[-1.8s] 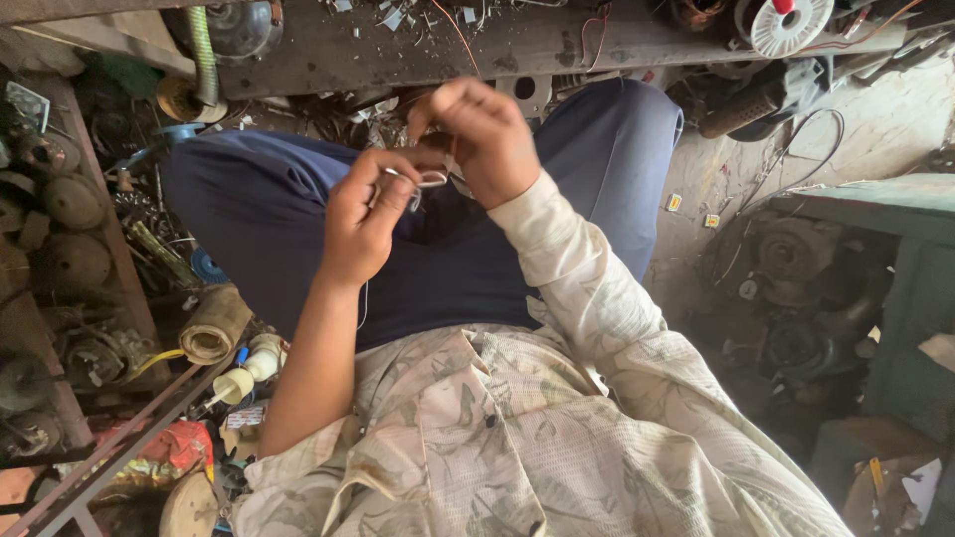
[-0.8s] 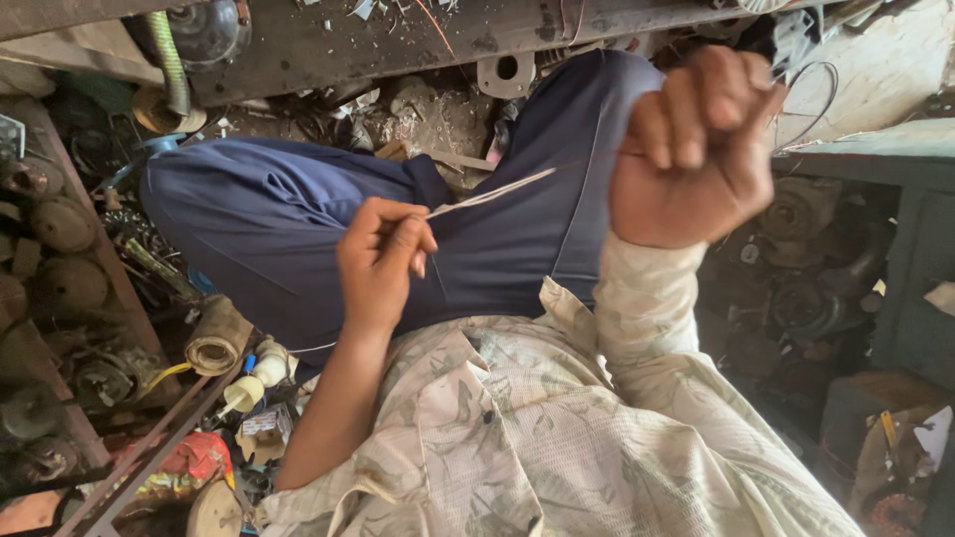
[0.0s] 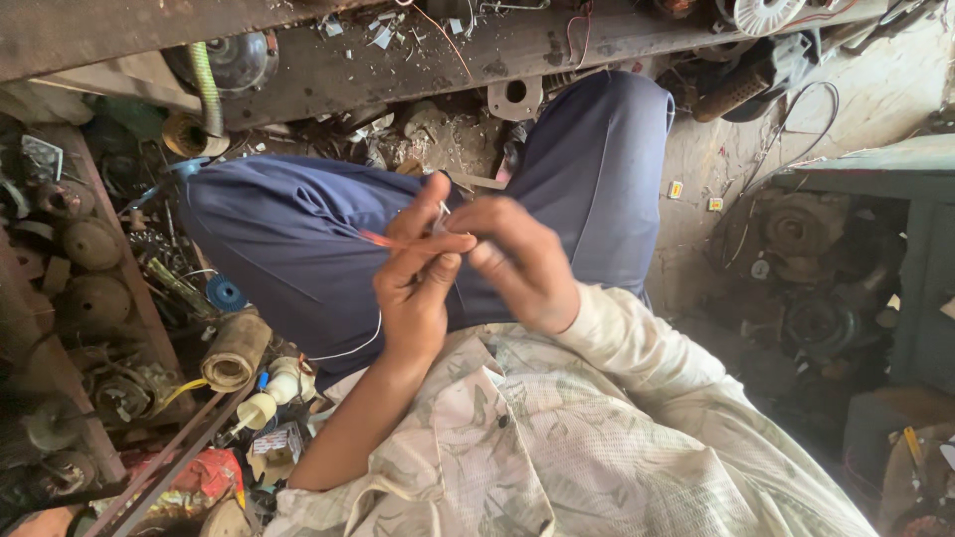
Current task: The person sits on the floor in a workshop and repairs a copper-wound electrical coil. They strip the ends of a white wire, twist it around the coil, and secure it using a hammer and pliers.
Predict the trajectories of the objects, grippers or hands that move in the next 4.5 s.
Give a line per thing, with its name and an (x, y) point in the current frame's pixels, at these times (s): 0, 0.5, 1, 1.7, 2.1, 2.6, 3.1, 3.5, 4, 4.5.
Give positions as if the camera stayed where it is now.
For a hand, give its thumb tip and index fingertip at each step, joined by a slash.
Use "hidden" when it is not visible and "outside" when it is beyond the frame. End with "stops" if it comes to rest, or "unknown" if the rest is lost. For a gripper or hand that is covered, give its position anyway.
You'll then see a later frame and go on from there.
white lacing string: (376, 321) (419, 246) (467, 233) (465, 280) (483, 286) (477, 307) (487, 321) (457, 330) (461, 318) (456, 316)
thin copper wire needle: (382, 240) (473, 169) (470, 245) (606, 166) (524, 238) (620, 433) (671, 459) (702, 491) (674, 472) (652, 456)
left hand: (455, 252)/(464, 242) (270, 271)/(271, 258) (466, 245)/(463, 239) (204, 191)/(189, 193) (461, 253)/(480, 238) outside outside outside/(580, 532) outside/(587, 520) (644, 323)/(634, 348)
right hand: (484, 238)/(470, 225) (531, 195)/(530, 194) (486, 253)/(489, 238) (684, 211)/(672, 221) (561, 237)/(548, 253) (651, 405)/(631, 406) (716, 420)/(687, 415) (752, 493)/(721, 426) (706, 495)/(684, 424) (649, 439)/(653, 384)

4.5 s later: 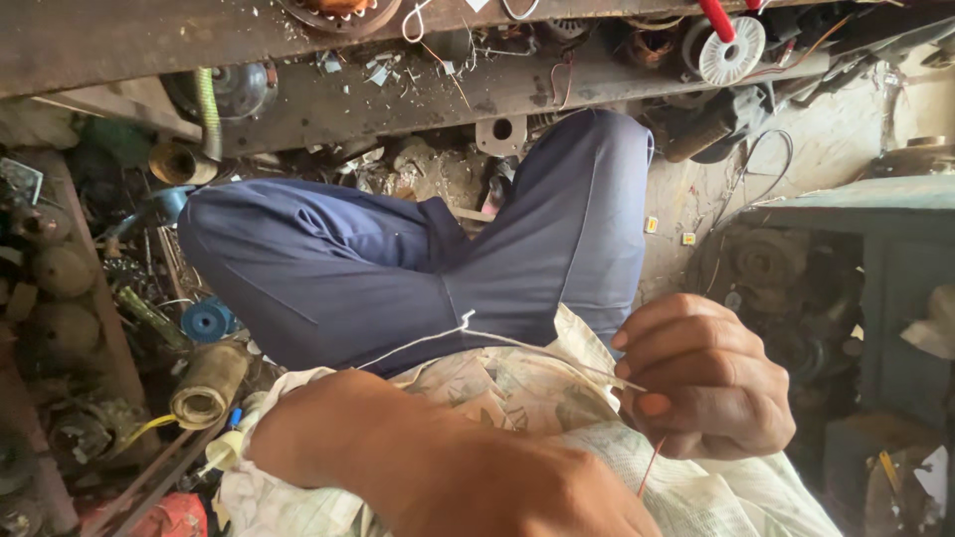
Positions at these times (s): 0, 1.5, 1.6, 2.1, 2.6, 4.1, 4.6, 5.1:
white lacing string: (466, 327) (475, 272) (491, 286) (507, 255) (485, 46) (436, 70) (272, 119) (361, 173)
thin copper wire needle: (651, 467) hidden (436, 266) hidden hidden outside hidden hidden
left hand: (640, 339)/(628, 365) (261, 227)/(270, 235) (333, 240)/(346, 243) (207, 126)/(209, 86) (395, 71)/outside outside (240, 312)/(229, 317) (326, 389)/(322, 397)
right hand: (653, 445)/(655, 394) (722, 284)/(728, 254) (619, 278)/(623, 244) (528, 89)/(508, 77) (540, 17)/outside (439, 96)/(453, 74) (551, 247)/(540, 226) (494, 163)/(482, 150)

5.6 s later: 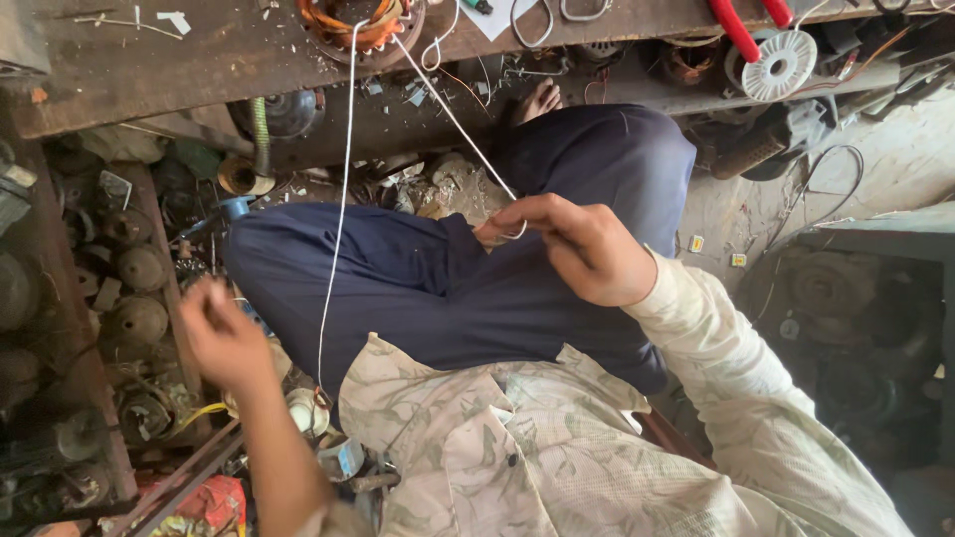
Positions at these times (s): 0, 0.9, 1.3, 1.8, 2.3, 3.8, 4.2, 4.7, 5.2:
white lacing string: (348, 157) (511, 197) (517, 183) (496, 169) (512, 200) (416, 145) (425, 141) (437, 116) (437, 127)
left hand: (229, 293)/(220, 290) (481, 196)/(465, 183) (417, 87)/(416, 52) (375, 83)/(371, 66) (428, 96)/(424, 65) (383, 100)/(399, 86) (411, 108)/(411, 91) (416, 138)/(432, 95) (445, 123)/(423, 112)
right hand: (549, 240)/(502, 213) (428, 70)/(424, 50) (430, 150)/(405, 113) (407, 121)/(400, 86) (452, 101)/(462, 87) (430, 187)/(418, 159) (425, 178)/(415, 146) (428, 149)/(428, 105) (446, 62)/(455, 55)

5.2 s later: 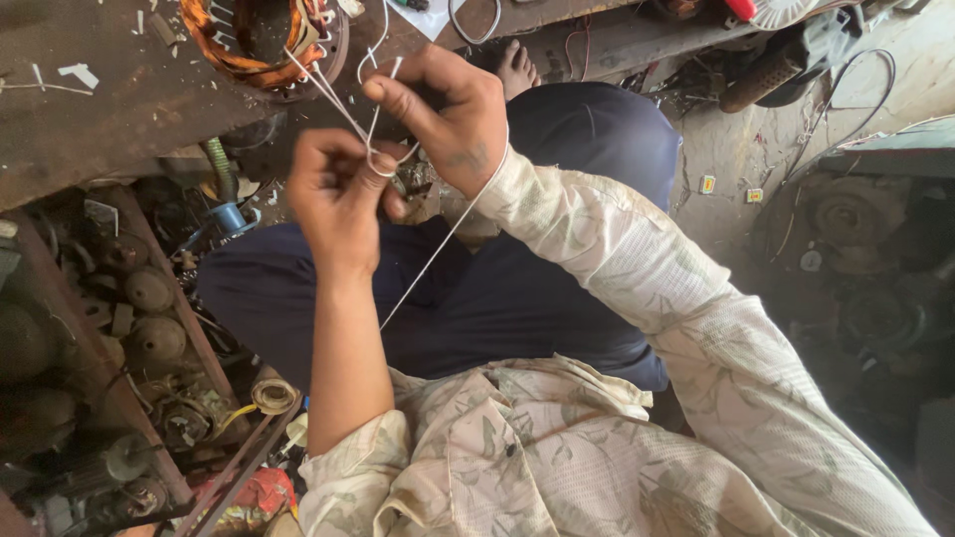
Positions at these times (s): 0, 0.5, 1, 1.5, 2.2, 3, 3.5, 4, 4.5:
white lacing string: (380, 161) (337, 165) (367, 183) (374, 186) (377, 164) (370, 153) (328, 153) (431, 271) (379, 295)
copper-wound stator coil: (264, 27) (264, 27) (264, 27) (264, 27) (264, 27) (264, 27) (264, 27) (390, 146) (328, 114)
left hand: (390, 154)/(365, 143) (330, 212)/(329, 213) (337, 141)/(337, 133) (389, 146)/(363, 128) (390, 185)/(378, 146) (373, 139)/(346, 134) (318, 164)/(318, 161) (350, 213)/(356, 213) (71, 261)/(138, 258)
right hand: (374, 93)/(384, 80) (373, 218)/(358, 164) (373, 246)/(360, 234) (374, 263)/(363, 233) (380, 230)/(362, 209) (377, 72)/(382, 66) (373, 171)/(366, 120) (371, 197)/(358, 183) (250, 176)/(241, 170)

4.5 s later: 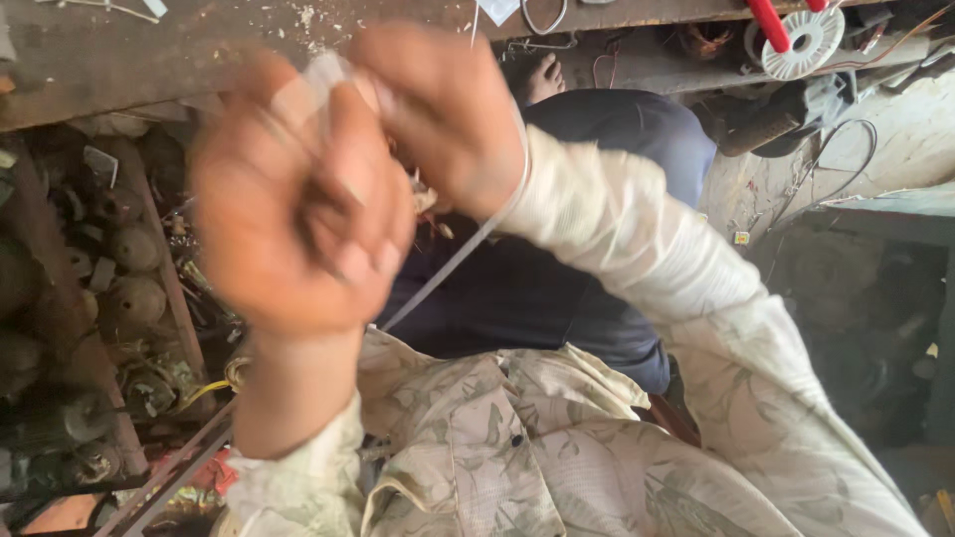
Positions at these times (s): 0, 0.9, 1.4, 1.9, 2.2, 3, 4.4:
white lacing string: (485, 231) (308, 8) (329, 21) (426, 103) (404, 116) (410, 109) (462, 224)
copper-wound stator coil: (416, 75) outside stops
left hand: (251, 128)/(310, 138) (149, 15)/(219, 62) (238, 46)/(272, 120) (410, 173)/(415, 153) (424, 147)/(426, 131) (433, 165)/(439, 140) (440, 176)/(438, 160)
right hand: (373, 104)/(363, 97) (344, 10)/(327, 51) (374, 1)/(362, 23) (442, 154)/(431, 143) (434, 189)/(439, 172) (452, 177)/(455, 166) (598, 362)/(577, 346)

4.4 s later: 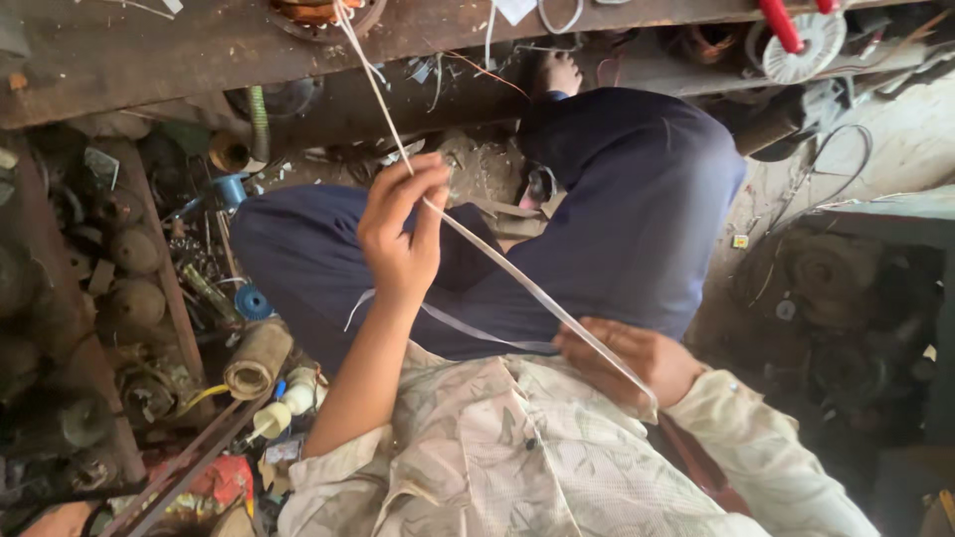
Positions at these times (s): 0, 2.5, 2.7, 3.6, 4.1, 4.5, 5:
white lacing string: (463, 231) (455, 140) (448, 161) (342, 114) (410, 85) (404, 118) (377, 104)
copper-wound stator coil: (322, 10) hidden hidden hidden outside outside outside
left hand: (442, 184)/(440, 169) (396, 18)/(377, 3) (393, 25)/(379, 17) unknown

